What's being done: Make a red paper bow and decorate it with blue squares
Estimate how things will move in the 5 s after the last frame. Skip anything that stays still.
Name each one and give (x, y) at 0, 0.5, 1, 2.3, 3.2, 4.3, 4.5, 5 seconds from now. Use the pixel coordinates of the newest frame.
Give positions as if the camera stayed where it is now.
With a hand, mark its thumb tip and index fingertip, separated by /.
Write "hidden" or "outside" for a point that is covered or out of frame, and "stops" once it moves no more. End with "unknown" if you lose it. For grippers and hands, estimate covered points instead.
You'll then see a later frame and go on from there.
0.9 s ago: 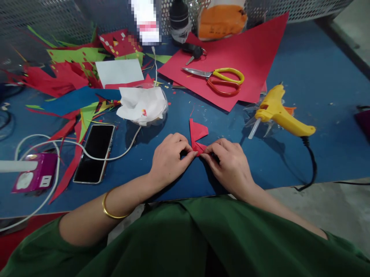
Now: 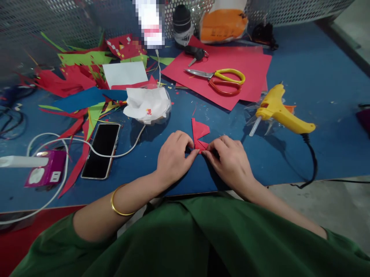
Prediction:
folded red paper bow: (199, 136) (201, 138) (201, 138) (201, 140) (206, 146) (205, 147) (204, 147) (201, 147)
left hand: (198, 148)/(193, 150) (197, 167)/(202, 155) (200, 171)/(202, 155) (200, 152)/(197, 148) (200, 162)/(201, 162) (202, 166)/(202, 165) stops
right hand: (204, 148)/(209, 153) (214, 149)/(215, 153) (207, 171)/(200, 156) (215, 171)/(209, 163) (218, 164)/(211, 153) (221, 165)/(207, 164) (215, 158)/(208, 160) (205, 155)/(204, 160)

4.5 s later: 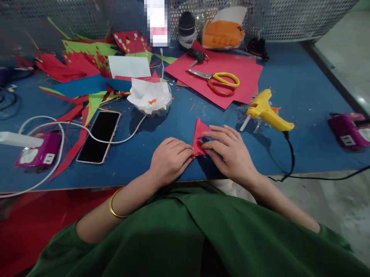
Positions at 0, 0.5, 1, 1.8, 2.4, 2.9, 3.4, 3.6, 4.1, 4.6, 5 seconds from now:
folded red paper bow: (199, 138) (197, 138) (200, 138) (200, 135) (200, 139) (200, 139) (191, 136) (190, 135) (190, 136) (190, 145) (183, 151)
left hand: (196, 155)/(196, 155) (196, 154)/(195, 155) (195, 154)/(194, 155) (195, 155)/(195, 155) (195, 155)/(194, 157) (185, 152)/(187, 154) (186, 151)/(186, 151) (186, 147)/(183, 150) (187, 148)/(182, 148) (175, 156)/(181, 157) (162, 154)/(171, 155)
right hand: (209, 148)/(202, 150) (200, 146)/(198, 151) (243, 155)/(242, 158) (199, 146)/(197, 147) (227, 139)/(229, 145) (218, 145)/(218, 149) (197, 149)/(193, 144) (196, 148)/(194, 143) (197, 148)/(194, 142) (201, 135)/(193, 133) (190, 140)/(186, 142)

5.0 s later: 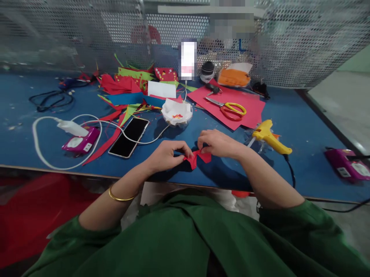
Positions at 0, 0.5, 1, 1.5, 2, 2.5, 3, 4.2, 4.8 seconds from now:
folded red paper bow: (198, 156) (203, 142) (206, 147) (207, 147) (207, 146) (207, 145) (207, 146) (206, 147) (204, 149)
left hand: (182, 155)/(190, 157) (206, 151)/(201, 150) (205, 151)/(202, 154) (202, 163)/(203, 161) (203, 158)/(202, 159) (203, 156)/(200, 159) (203, 156)/(199, 158) (205, 180)/(205, 162) (206, 140)/(205, 139)
right hand: (204, 149)/(201, 150) (209, 144)/(210, 150) (212, 156)/(206, 157) (211, 160)/(209, 162) (211, 158)/(211, 160) (210, 157)/(212, 161) (211, 157)/(212, 158) (214, 176)/(208, 161) (212, 168)/(208, 160)

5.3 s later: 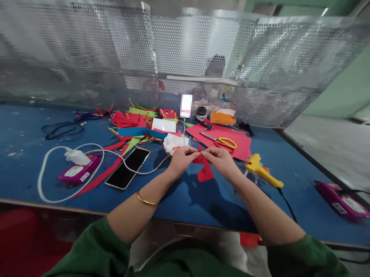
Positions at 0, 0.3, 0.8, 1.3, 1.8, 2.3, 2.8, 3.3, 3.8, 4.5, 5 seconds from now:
folded red paper bow: (204, 165) (209, 170) (212, 168) (215, 165) (216, 164) (221, 159) (211, 162) (202, 165) (202, 169) (204, 169) (210, 160)
left hand: (200, 153)/(199, 155) (201, 155)/(201, 159) (202, 153)/(203, 158) (203, 153)/(205, 159) (199, 152)/(200, 158) (205, 161)/(201, 161) (207, 157)/(205, 158) (202, 153)/(202, 158) (205, 155)/(203, 160) (202, 150)/(203, 160) (208, 158)/(205, 162)
right hand: (200, 152)/(203, 159) (204, 157)/(208, 164) (209, 155)/(212, 162) (211, 153)/(215, 160) (213, 151)/(216, 158) (222, 145)/(225, 153) (212, 150)/(211, 154) (211, 151)/(207, 154) (204, 157)/(207, 155) (205, 156)/(209, 161) (214, 149)/(217, 155)

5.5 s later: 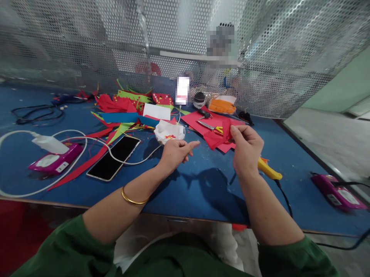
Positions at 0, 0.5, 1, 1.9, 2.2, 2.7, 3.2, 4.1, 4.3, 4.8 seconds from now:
folded red paper bow: (221, 136) (206, 143) (204, 144) (201, 144) (201, 151) (204, 145) (197, 148) (203, 140) (197, 144) (196, 145)
left hand: (200, 143)/(193, 153) (201, 143)/(199, 149) (202, 144)/(199, 149) (197, 144)/(193, 149) (198, 150)/(194, 154) (196, 135)/(197, 140) (196, 141)/(193, 142) (202, 150)/(201, 151) (204, 150)/(202, 152) (204, 152)/(199, 155)
right hand: (231, 125)/(231, 132) (216, 133)/(215, 139) (212, 136)/(212, 140) (220, 131)/(214, 125) (212, 142)/(210, 145) (215, 130)/(215, 136) (209, 137)/(213, 130) (211, 137)/(209, 139) (207, 140)/(205, 142) (216, 134)/(217, 126)

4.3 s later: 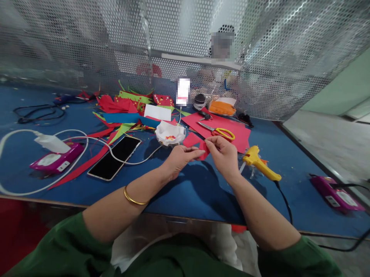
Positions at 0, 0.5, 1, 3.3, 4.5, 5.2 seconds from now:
folded red paper bow: (198, 145) (197, 146) (208, 141) (195, 155) (199, 158) (209, 159)
yellow hot glue gun: (259, 163) (259, 163) (259, 163) (304, 150) (242, 144) (255, 161)
left hand: (205, 151)/(202, 153) (204, 153)/(199, 155) (209, 164)/(203, 169) (197, 152)/(196, 155) (196, 155)/(199, 156) (209, 155)/(208, 151)
right hand: (207, 141)/(206, 143) (216, 135)/(218, 127) (212, 139)/(211, 145) (274, 154)/(278, 154) (240, 155)/(243, 153) (257, 169)/(261, 161)

